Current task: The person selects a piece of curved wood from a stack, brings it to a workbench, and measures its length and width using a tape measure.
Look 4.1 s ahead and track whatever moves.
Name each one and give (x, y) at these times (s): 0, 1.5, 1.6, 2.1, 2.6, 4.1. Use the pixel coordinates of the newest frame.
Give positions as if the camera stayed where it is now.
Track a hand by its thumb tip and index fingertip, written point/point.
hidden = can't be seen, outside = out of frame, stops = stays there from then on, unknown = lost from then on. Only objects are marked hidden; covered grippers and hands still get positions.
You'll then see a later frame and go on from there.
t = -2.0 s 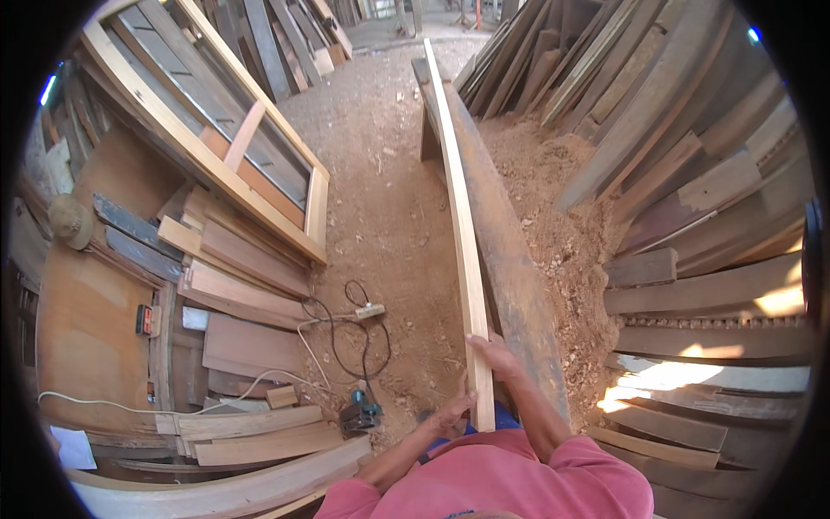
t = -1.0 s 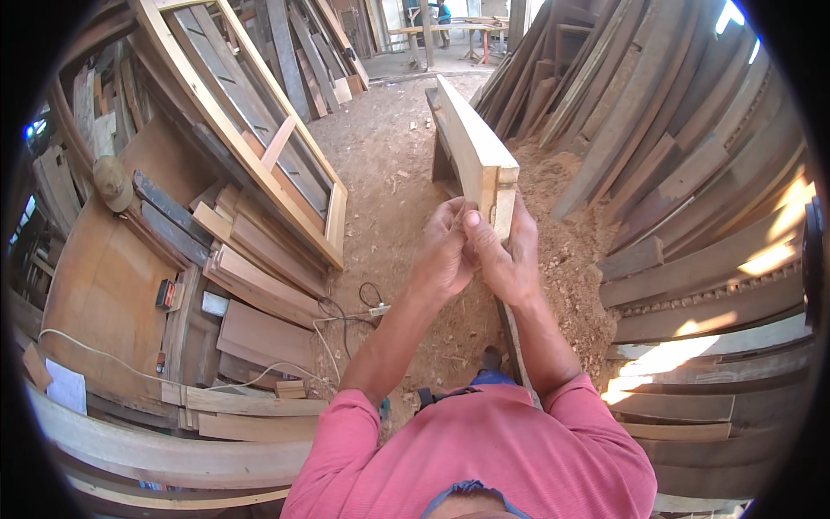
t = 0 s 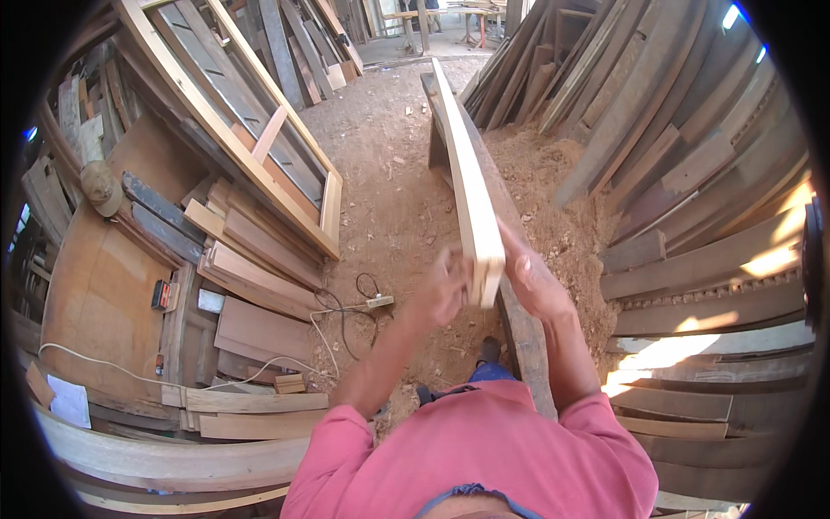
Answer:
pale yellow wooden plank: (468, 175) (445, 184) (445, 184) (468, 194) (467, 186) (430, 139)
pinkish plank with notched end: (175, 462) (175, 462) (175, 462) (175, 462) (175, 462) (98, 472)
left hand: (472, 263)/(473, 250) (457, 374)/(455, 371) (461, 376)/(458, 374) (499, 370)/(500, 365) (434, 397)/(433, 394) (167, 471)/(173, 471)
right hand: (507, 263)/(490, 223) (458, 366)/(464, 367) (461, 365)/(467, 366) (515, 354)/(515, 356) (520, 349)/(535, 350) (438, 330)/(437, 326)

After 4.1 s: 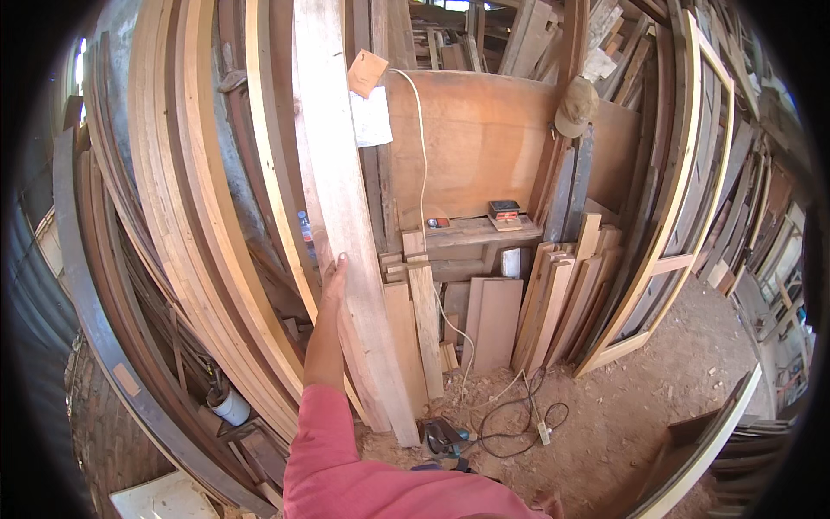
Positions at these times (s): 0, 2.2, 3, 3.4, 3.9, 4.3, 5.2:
pinkish plank with notched end: (345, 214) (653, 411) (637, 417) (623, 423) (615, 424) (616, 413) (668, 425)
left hand: (343, 256)/(341, 257) (402, 488)/(398, 470) (536, 451)/(524, 473) (567, 445)/(569, 461) (516, 450)/(508, 457) (518, 438)/(519, 455) (657, 416)/(674, 441)
right hand: (532, 503)/(535, 502) (625, 435)/(607, 422) (633, 433)/(625, 435) (553, 483)/(540, 482) (538, 461)/(524, 459) (571, 432)/(563, 436) (646, 482)/(681, 452)

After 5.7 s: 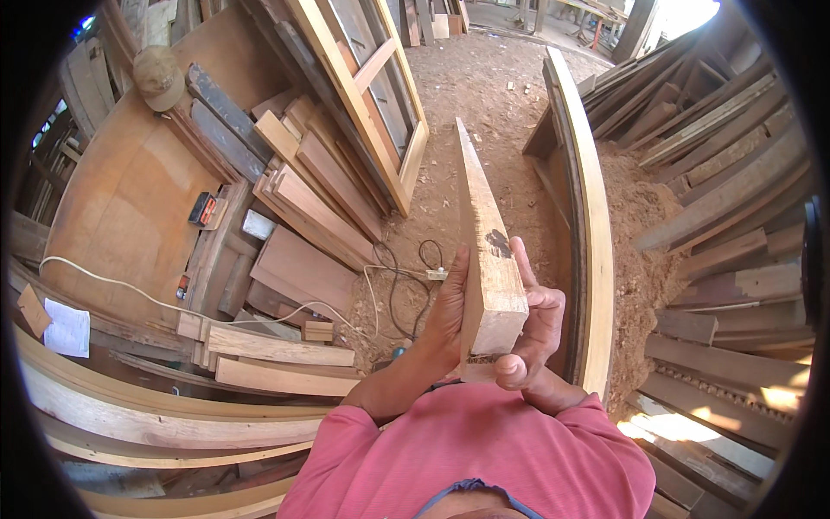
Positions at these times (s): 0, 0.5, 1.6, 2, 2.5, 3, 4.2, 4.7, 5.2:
pinkish plank with notched end: (482, 221) (492, 217) (507, 207) (514, 201) (512, 203) (515, 202) (488, 220) (490, 195) (474, 211)
left hand: (461, 248)/(499, 245) (476, 221)/(515, 218) (528, 322)/(478, 217) (537, 303)/(478, 198) (534, 305)/(504, 216) (524, 301)/(500, 223) (476, 313)/(475, 226) (498, 275)/(474, 226) (483, 302)/(453, 263)
right hand: (499, 370)/(530, 272) (539, 335)/(552, 234) (484, 292)/(535, 239) (486, 279)/(540, 230) (485, 275)/(531, 226) (477, 279)/(546, 222) (496, 295)/(543, 212) (526, 260)/(531, 184) (491, 289)/(501, 211)

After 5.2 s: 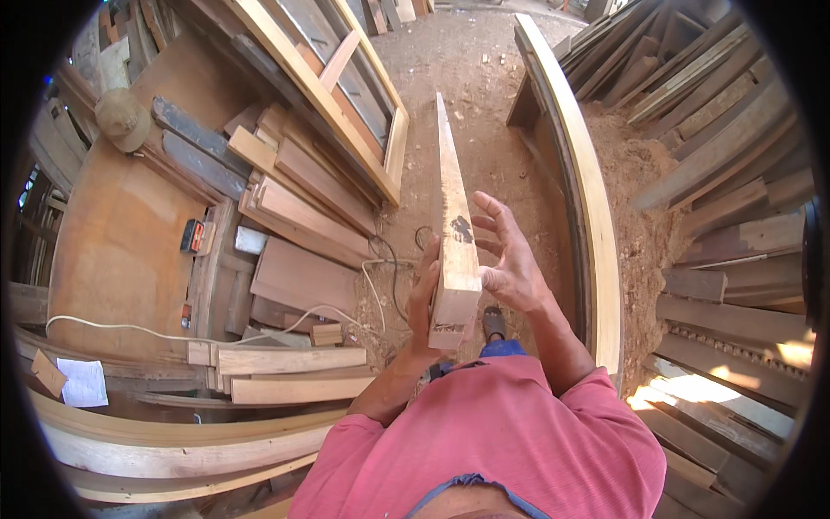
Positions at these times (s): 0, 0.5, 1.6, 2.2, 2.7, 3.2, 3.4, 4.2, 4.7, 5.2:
pinkish plank with notched end: (453, 205) (442, 234) (451, 257) (481, 261) (518, 272) (501, 275) (500, 283) (505, 271) (514, 259) (505, 267)
left hand: (475, 300)/(437, 265) (463, 341)/(439, 308) (458, 349)/(458, 327) (465, 335)/(476, 337) (505, 339)/(513, 343) (495, 363)/(497, 362) (506, 367)/(509, 367) (529, 370)/(514, 376) (542, 379)/(525, 366) (526, 388)/(518, 374)
right hand: (479, 292)/(483, 199) (478, 289)/(452, 274) (487, 315)/(470, 322) (496, 334)/(490, 332) (579, 418)/(573, 421) (558, 371)/(559, 363) (534, 354)/(522, 358) (537, 324)/(531, 334) (539, 315)/(545, 328) (537, 350)/(534, 364)

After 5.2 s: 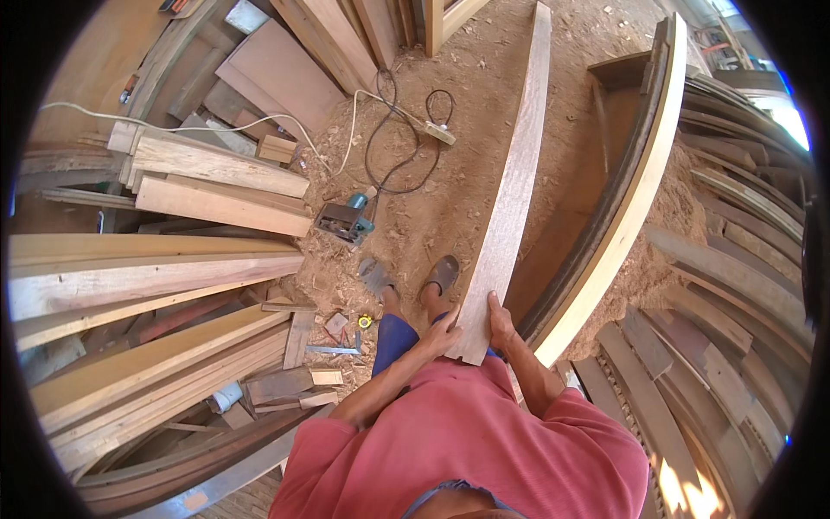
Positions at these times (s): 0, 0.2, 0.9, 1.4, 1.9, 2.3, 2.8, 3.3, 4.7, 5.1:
pinkish plank with notched end: (515, 188) (511, 188) (514, 199) (555, 211) (553, 214) (513, 189) (537, 179) (559, 191) (620, 244) (592, 269)
yellow and black tape measure: (366, 320) (366, 320) (366, 320) (368, 329) (375, 334) (363, 360) (376, 291) (380, 252) (443, 309) (442, 287)
left hand: (460, 328)/(459, 306) (426, 318)/(428, 309) (367, 328)/(364, 331) (376, 331)/(360, 339) (381, 329)/(375, 333) (357, 349)/(361, 351) (367, 279)/(382, 280) (378, 236)/(392, 239) (433, 318)/(449, 298) (446, 291)/(447, 280)
right hand: (492, 294)/(478, 304) (492, 294)/(483, 306) (510, 297)/(503, 306) (537, 300)/(530, 307) (529, 295)/(516, 308) (510, 292)/(500, 300) (507, 290)/(499, 301) (490, 287)/(486, 293) (458, 300)/(447, 296) (452, 307)/(457, 277)

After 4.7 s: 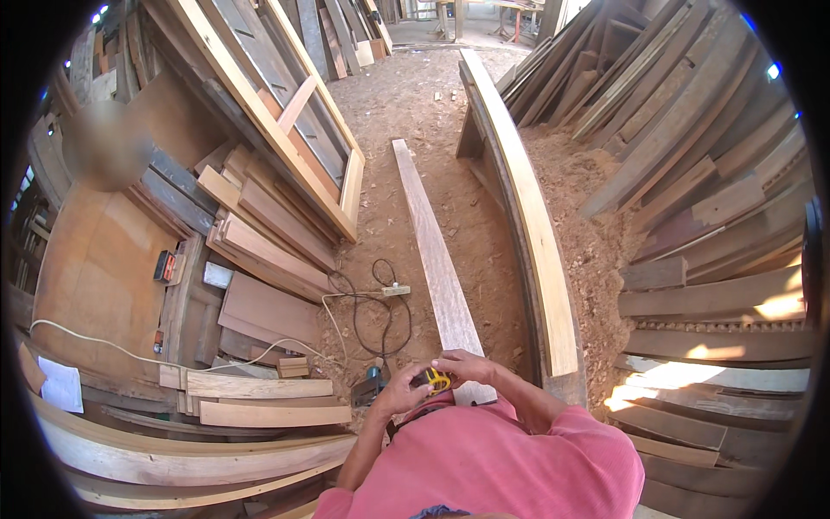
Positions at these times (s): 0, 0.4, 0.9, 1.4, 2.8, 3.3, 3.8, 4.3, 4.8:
pinkish plank with notched end: (434, 253) (433, 276) (433, 276) (433, 276) (433, 276) (433, 276) (436, 274) (458, 265) (519, 234)
yellow and black tape measure: (436, 379) (427, 367) (429, 379) (439, 363) (506, 345) (510, 346) (527, 364) (570, 404) hidden
left hand: (430, 386)/(431, 368) (427, 366)/(426, 361) (433, 382)/(433, 374) (427, 373)/(428, 365) (438, 355)/(437, 359) (437, 355)/(436, 359) (450, 362)/(456, 364) (467, 349)/(474, 353) (514, 334)/(515, 341)
right hand: (432, 363)/(435, 371) (435, 371)/(432, 355) (427, 386)/(424, 351) (427, 373)/(430, 355) (511, 354)/(502, 337) (514, 354)/(506, 338) (525, 371)/(533, 350) (569, 415)/(583, 400) (526, 338)/(521, 348)

